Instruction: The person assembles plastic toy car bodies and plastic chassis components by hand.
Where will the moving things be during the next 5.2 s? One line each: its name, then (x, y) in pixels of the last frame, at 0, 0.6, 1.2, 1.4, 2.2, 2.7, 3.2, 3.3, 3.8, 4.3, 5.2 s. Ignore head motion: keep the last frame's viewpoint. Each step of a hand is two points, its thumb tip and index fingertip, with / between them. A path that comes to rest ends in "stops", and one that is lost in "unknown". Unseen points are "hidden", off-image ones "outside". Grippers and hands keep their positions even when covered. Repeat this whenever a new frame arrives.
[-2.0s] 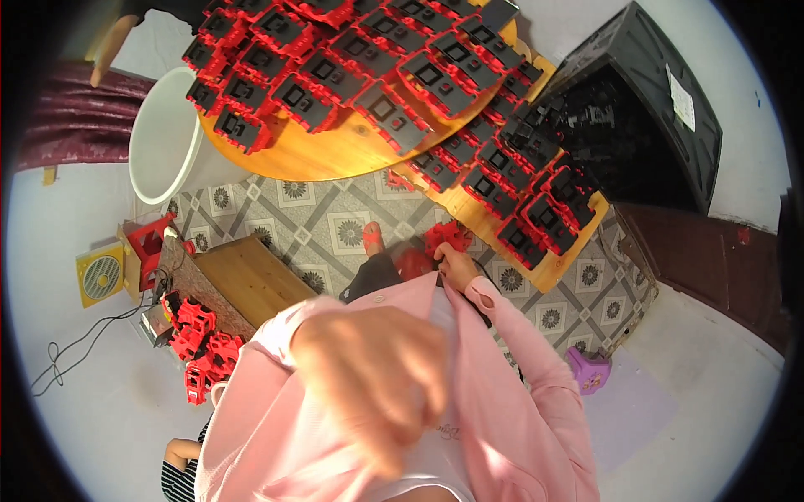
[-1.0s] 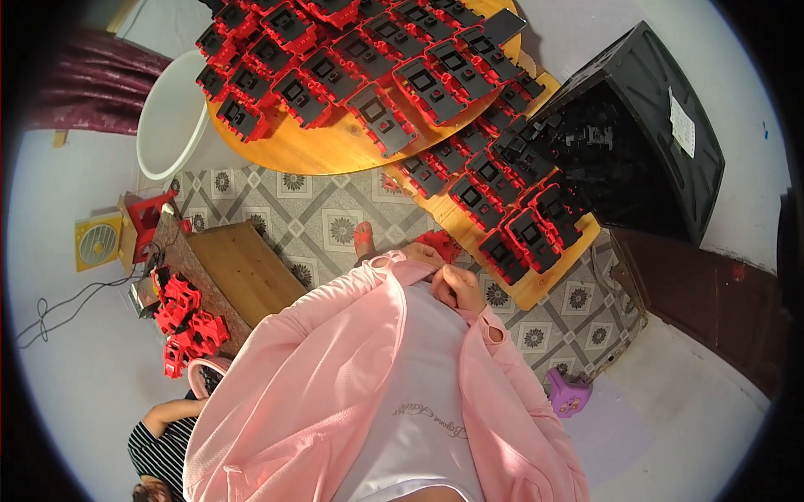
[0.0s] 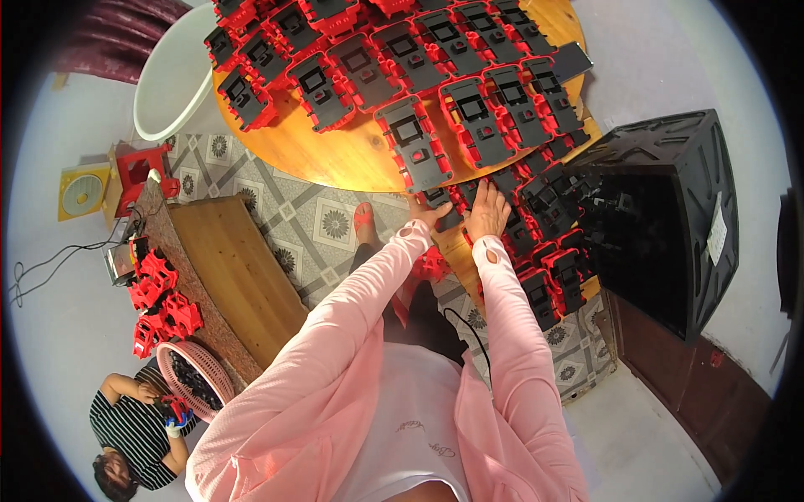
red toy car body with black chassis: (438, 207) (409, 225) (302, 252) (275, 206) (289, 129) (296, 125) (293, 128) (296, 126) (284, 129) stops
red toy car body with black chassis: (472, 195) (461, 199) (454, 201) (451, 200) (374, 272) (365, 164) (366, 159) (365, 157) (360, 152) stops
left hand: (448, 201)/(422, 187) (424, 233)/(396, 212) (322, 263)/(295, 235) (296, 212)/(269, 199) (296, 134)/(277, 145) (364, 189)/(347, 174) (262, 121)/(239, 136) (260, 105)/(234, 123) (259, 97)/(232, 111) (318, 184)/(308, 192) (359, 181)/(384, 183)
right hand: (466, 211)/(482, 180) (444, 220)/(464, 181) (441, 220)/(453, 181) (442, 218)/(455, 179) (403, 308)/(409, 249) (371, 221)/(384, 167) (376, 210)/(380, 184) (376, 206)/(381, 182) (371, 202)/(374, 178) (417, 208)/(452, 186) (477, 226)/(508, 206)

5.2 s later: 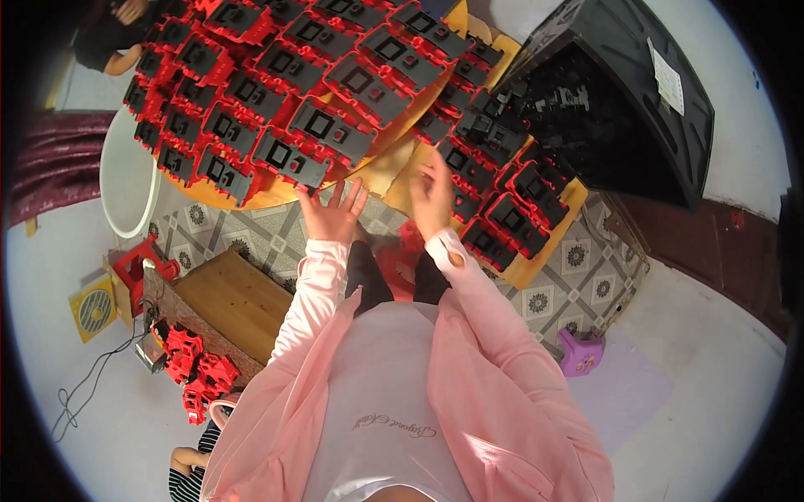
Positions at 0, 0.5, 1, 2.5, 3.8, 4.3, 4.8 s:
red toy car body with black chassis: (516, 225) (511, 219) (512, 222) (269, 140) (295, 12) (301, 19) (306, 15)
red toy car body with black chassis: (538, 192) (530, 185) (538, 181) outside outside stops
left hand: (295, 189)/(325, 181) (493, 226)/(468, 198) (503, 217)/(483, 197) (260, 149)/(260, 133) (295, 140)/(289, 126) (298, 142)/(294, 128) (365, 176)/(362, 154)
right hand: (420, 179)/(441, 149) (536, 217)/(553, 183) (543, 211)/(551, 185) (367, 3)/outside (321, 43)/(334, 8) (329, 44)/(342, 11) (493, 93)/(500, 86)

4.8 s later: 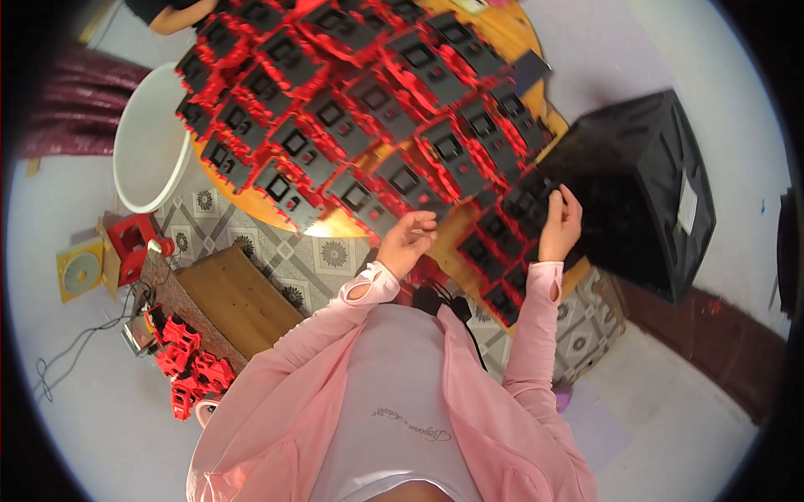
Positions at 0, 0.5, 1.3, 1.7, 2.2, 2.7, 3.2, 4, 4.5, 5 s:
red toy car body with black chassis: (465, 48) (465, 48) (465, 48) (465, 48) (465, 48) (465, 48) (481, 50) (470, 47) stops
red toy car body with black chassis: (481, 256) (473, 254) (436, 298) (341, 152) (340, 117) (335, 117) stops
red toy car body with black chassis: (501, 233) (501, 233) (491, 236) (503, 257) (407, 100) (395, 96) (386, 96) stops
left hand: (434, 238)/(433, 216) (479, 251)/(446, 244) (428, 299)/(395, 258) (336, 152)/(305, 142) (339, 110)/(304, 113) (334, 110)/(299, 115) (337, 122)/(296, 118) (334, 165)/(292, 147) (340, 189)/(296, 166) (478, 264)/(469, 247)
right hand: (556, 195)/(562, 188) (513, 263)/(526, 242) (489, 261)/(503, 234) (517, 286)/(529, 254) (417, 155)/(443, 108) (406, 144)/(426, 101) (496, 81)/(530, 65) (498, 83)/(502, 63) (501, 96)/(504, 57) (552, 253)/(557, 243)

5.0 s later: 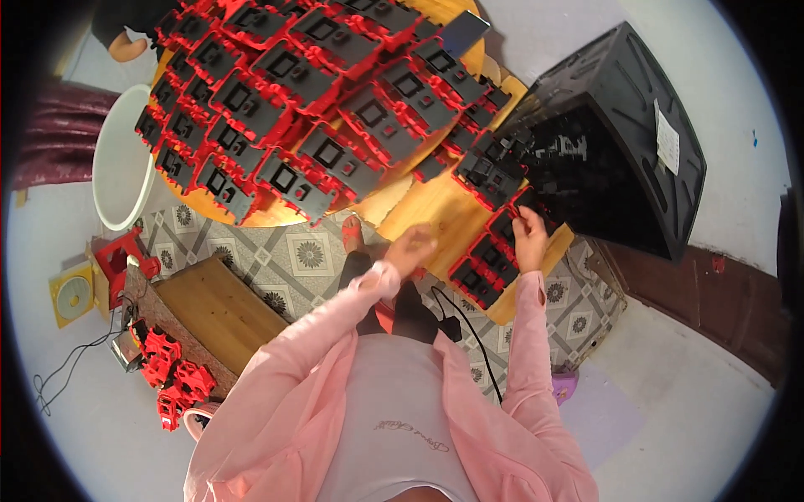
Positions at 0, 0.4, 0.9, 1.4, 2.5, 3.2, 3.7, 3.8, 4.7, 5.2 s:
red toy car body with black chassis: (430, 167) (422, 163) (404, 220) (428, 251) (354, 286) (167, 125) (176, 113) (174, 117) (158, 123) (158, 123)
red toy car body with black chassis: (475, 284) (475, 284) (475, 284) (473, 283) (438, 273) (163, 81) (177, 82) stops
left hand: (432, 238)/(423, 222) (421, 154)/(398, 154) (409, 237)/(398, 227) (426, 265)/(428, 260) (359, 311)/(353, 275) (174, 132)/(169, 143) (184, 115)/(172, 133) (185, 118)/(173, 134) (179, 156)/(150, 161) (478, 276)/(458, 258)
right hand: (517, 217)/(522, 205) (494, 237)/(502, 219) (527, 229)/(542, 217) (479, 310)/(496, 288) (451, 301)/(465, 272) (174, 108)/(178, 61) (188, 107)/(189, 75) (187, 109)/(190, 78) (380, 255)/(385, 240) (518, 265)/(535, 247)

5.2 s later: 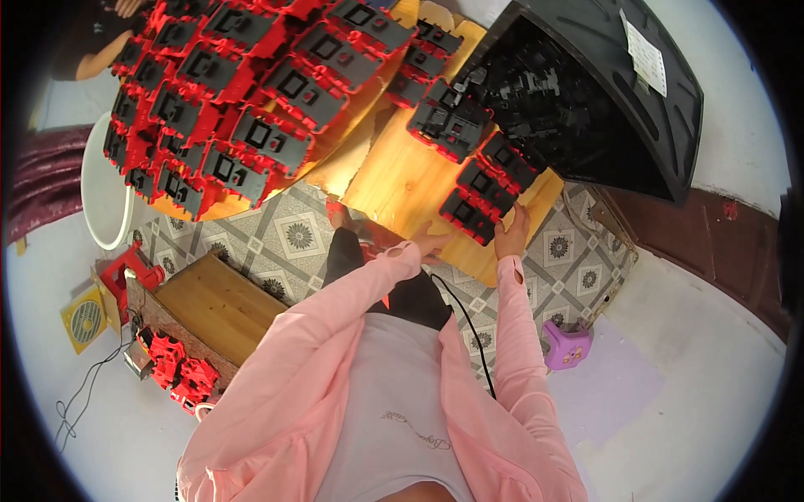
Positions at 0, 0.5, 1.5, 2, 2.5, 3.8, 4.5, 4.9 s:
red toy car body with black chassis: (469, 217) (432, 218) (356, 260) (160, 169) (182, 130) (166, 136) stops
red toy car body with black chassis: (486, 188) (475, 188) (442, 225) (255, 185) (264, 167) (167, 184) (162, 192) (161, 184)
left hand: (453, 237)/(434, 220) (418, 209)/(402, 203) (361, 259)/(344, 228) (167, 159)/(172, 157) (175, 128)/(182, 139) (157, 191)/(161, 183) (156, 195)/(156, 193) (158, 189)/(155, 186)
right hand: (499, 221)/(515, 199) (489, 224)/(503, 195) (451, 258)/(469, 222) (298, 241)/(314, 183) (299, 225)/(322, 172) (222, 214)/(228, 188) (255, 222)/(255, 206) (287, 229)/(284, 216)

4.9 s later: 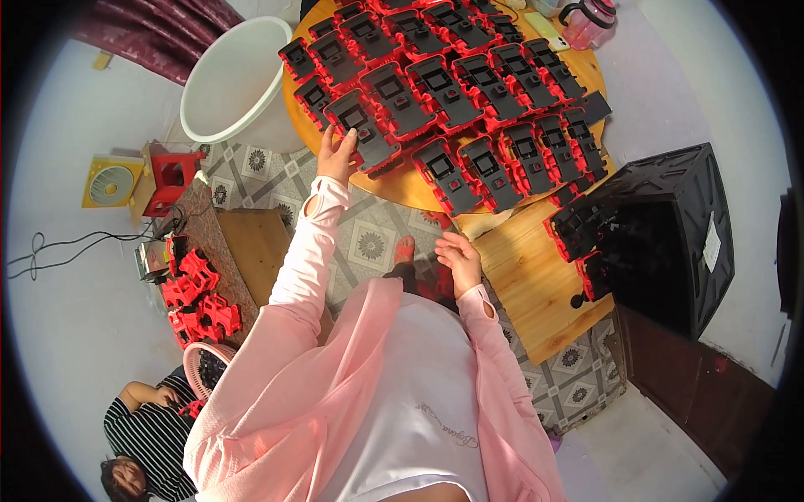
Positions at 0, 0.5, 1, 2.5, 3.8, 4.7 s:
red toy car body with black chassis: (568, 235) (568, 235) (568, 235) (554, 232) (524, 283) (475, 216)
red toy car body with black chassis: (593, 276) (593, 276) (593, 276) (594, 276) (578, 276) (548, 149)
left hand: (352, 131)/(333, 124) (352, 132)/(334, 124) (351, 140)/(331, 128) (557, 245)/(532, 225) (523, 307)/(501, 267) (490, 241)/(450, 207)
right hand: (444, 246)/(444, 233) (436, 204)/(435, 188) (475, 251)/(473, 240) (567, 270)/(583, 259) (572, 299)/(594, 281) (545, 180)/(576, 154)

